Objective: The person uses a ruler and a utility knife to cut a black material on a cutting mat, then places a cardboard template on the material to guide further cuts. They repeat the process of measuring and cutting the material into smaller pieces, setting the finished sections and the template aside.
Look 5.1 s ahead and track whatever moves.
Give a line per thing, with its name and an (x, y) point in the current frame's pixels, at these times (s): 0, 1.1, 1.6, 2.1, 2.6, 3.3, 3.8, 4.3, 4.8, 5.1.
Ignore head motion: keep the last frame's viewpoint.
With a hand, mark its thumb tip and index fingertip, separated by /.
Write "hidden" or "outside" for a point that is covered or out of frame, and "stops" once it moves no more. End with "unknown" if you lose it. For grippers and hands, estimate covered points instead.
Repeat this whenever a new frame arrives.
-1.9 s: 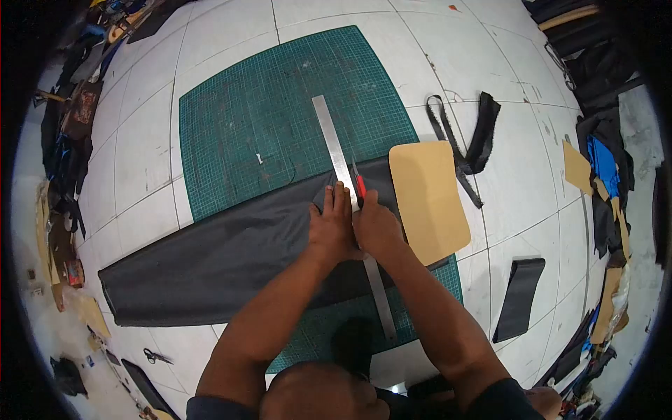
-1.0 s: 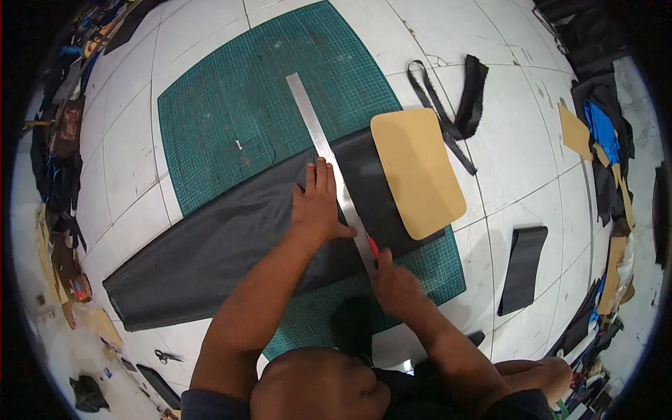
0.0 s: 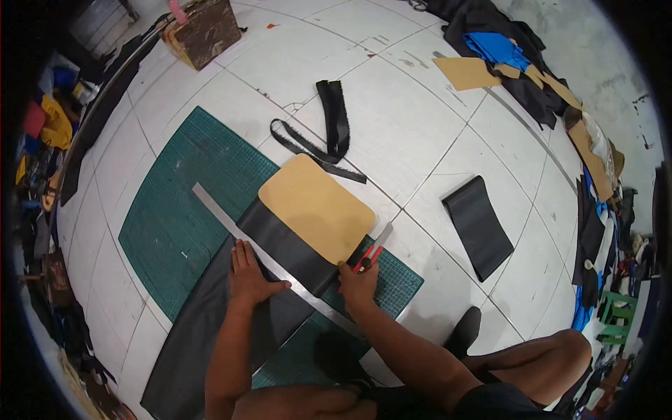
red utility knife: (372, 253) (404, 228) (518, 203) (524, 246) (345, 283) (332, 296) (332, 286) (333, 277) (384, 208) (376, 232)
rounded cardboard template: (316, 208) (339, 209) (443, 183) (494, 207) stops
long folded black sheet: hidden (309, 299) (309, 299) (309, 299) (217, 331) (197, 333) (236, 316) (236, 301) (246, 266) (202, 255)
black rectangular piece: (289, 250) (326, 256) (445, 239) (466, 233) (470, 229) stops
right hand: (339, 262)/(358, 261) (379, 252)/(391, 245) (497, 224)/(504, 208) (504, 252)/(511, 252) (350, 306)/(362, 291) (314, 322)/(326, 313) (306, 303)/(320, 296) (313, 300)/(325, 290) (364, 231)/(374, 226) (359, 256)/(375, 245)

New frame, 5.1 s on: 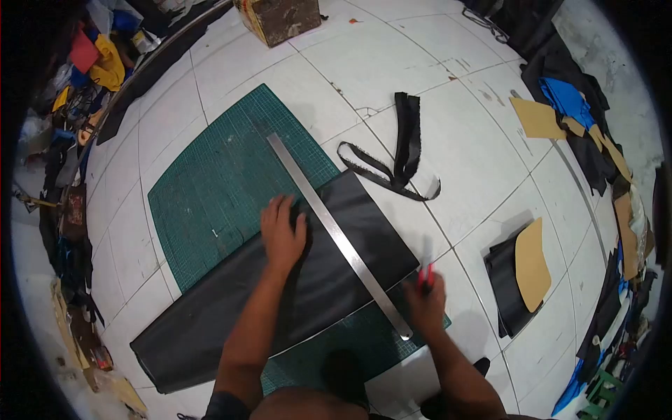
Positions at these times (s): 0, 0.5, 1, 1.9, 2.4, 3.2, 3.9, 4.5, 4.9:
steel ruler: (335, 232) (313, 240) (306, 257) (314, 256) (313, 253) (308, 256) (298, 253) stops
red utility knife: (426, 269) (373, 318) (418, 339) stops
rounded cardboard template: (531, 265) (531, 265) (531, 265) (570, 231) (366, 229) (354, 236) (357, 233) (367, 233) (368, 234)
long folded black sheet: (262, 286) (235, 307) (345, 312) (240, 303) (211, 306) (270, 268) (346, 249) (393, 252) (387, 246)
left hand: (304, 217)/(292, 197) (301, 243)/(285, 220) (303, 244)/(288, 220) (316, 258)/(289, 221) (322, 267)/(291, 222) (332, 259)/(302, 221) stops
right hand: (401, 287)/(419, 279) (373, 333)/(380, 319) (413, 351)/(425, 341) (582, 253)/(586, 239) (397, 209)/(396, 200) (390, 246)/(402, 234) (391, 244)/(402, 235) (403, 266)/(418, 255) (404, 266)/(416, 252)

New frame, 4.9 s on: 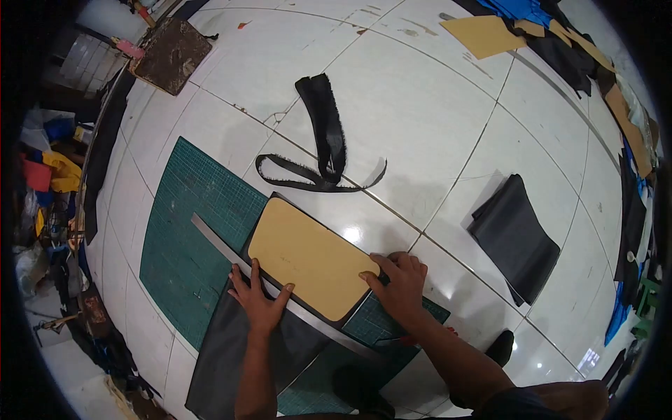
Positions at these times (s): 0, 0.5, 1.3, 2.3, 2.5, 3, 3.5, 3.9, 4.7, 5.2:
long folded black sheet: (236, 349) (234, 346) (231, 348) (227, 357) (219, 359) (225, 362) stops
right hand: (365, 277)/(374, 257) (365, 277)/(374, 257) (366, 278)/(377, 258) (315, 289)/(271, 257) stops

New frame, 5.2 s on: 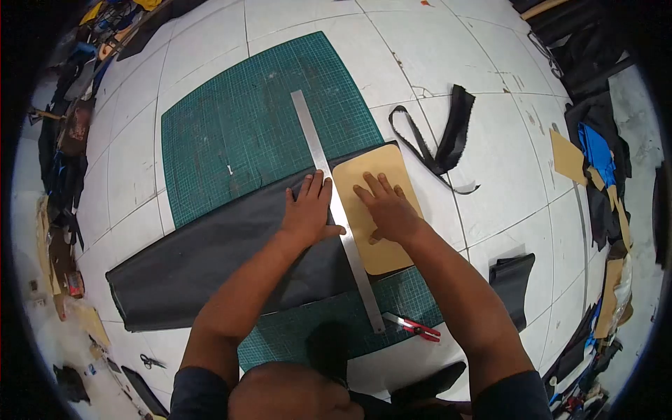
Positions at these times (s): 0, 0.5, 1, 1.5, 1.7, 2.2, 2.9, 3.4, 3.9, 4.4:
red utility knife: (414, 327) (414, 327) (414, 327) (414, 327) (414, 327) (414, 327) (400, 248) (338, 185) (350, 222) (388, 320)
rounded cardboard template: (378, 209) (379, 208) (415, 218) stops
left hand: (341, 234)/(326, 181) (341, 245)/(325, 180) (342, 244)/(324, 179) (343, 247)/(324, 178) (342, 247)/(323, 178) (342, 250)/(322, 179) (342, 248)/(322, 179) (338, 235)/(322, 175) (342, 246)/(321, 175) (343, 245)/(322, 177)
right hand: (374, 242)/(358, 187) (376, 242)/(357, 187) (396, 263)/(406, 232) unknown

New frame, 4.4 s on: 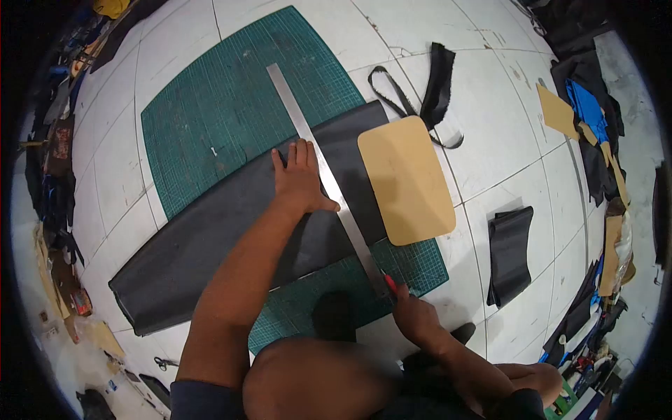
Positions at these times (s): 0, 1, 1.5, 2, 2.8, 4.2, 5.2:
red utility knife: (391, 283) (314, 144) (317, 143) (385, 274) (488, 219) (478, 214) (478, 214)
rounded cardboard template: (406, 180) (406, 180) (406, 180) (406, 180) (447, 170) (460, 169) (460, 169)
long folded black sheet: (220, 233) (206, 228) (200, 225) (206, 241) (467, 290) stops
black rectangular piece: hidden hidden hidden (355, 174) (377, 171) (454, 225) (508, 255)
right hand: (400, 305)/(405, 295) (320, 166)/(330, 160) (322, 168)/(332, 160) (393, 299)/(399, 287) (462, 216)/(472, 219) (466, 253)/(468, 235) (523, 259)/(521, 255)

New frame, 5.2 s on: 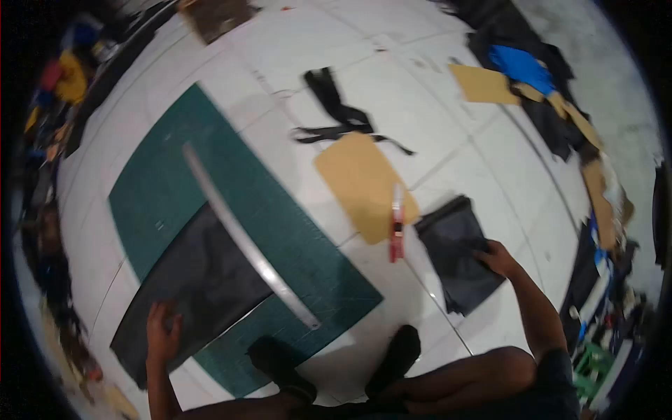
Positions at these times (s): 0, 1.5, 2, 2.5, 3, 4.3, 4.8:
steel ruler: (242, 239) (205, 262) (205, 281) (205, 281) (205, 281) (205, 281) (219, 261)
red utility knife: (397, 225) (397, 225) (397, 225) (397, 225) (397, 225) (390, 224) (397, 270)
long folded black sheet: (194, 294) (138, 306) (158, 307) (165, 304) (165, 299) (161, 291) (169, 294)
left hand: (180, 316)/(174, 300) (183, 256)/(176, 238) (182, 243)/(178, 233) (192, 226)/(191, 216) (195, 225)/(192, 216) (195, 246)/(179, 226) (207, 250)/(189, 226)
right hand: (474, 254)/(473, 249) (261, 348)/(263, 324) (255, 297)/(269, 291) (256, 289)/(273, 288) (257, 289)/(268, 292) (366, 254)/(385, 242) (389, 295)/(405, 284)

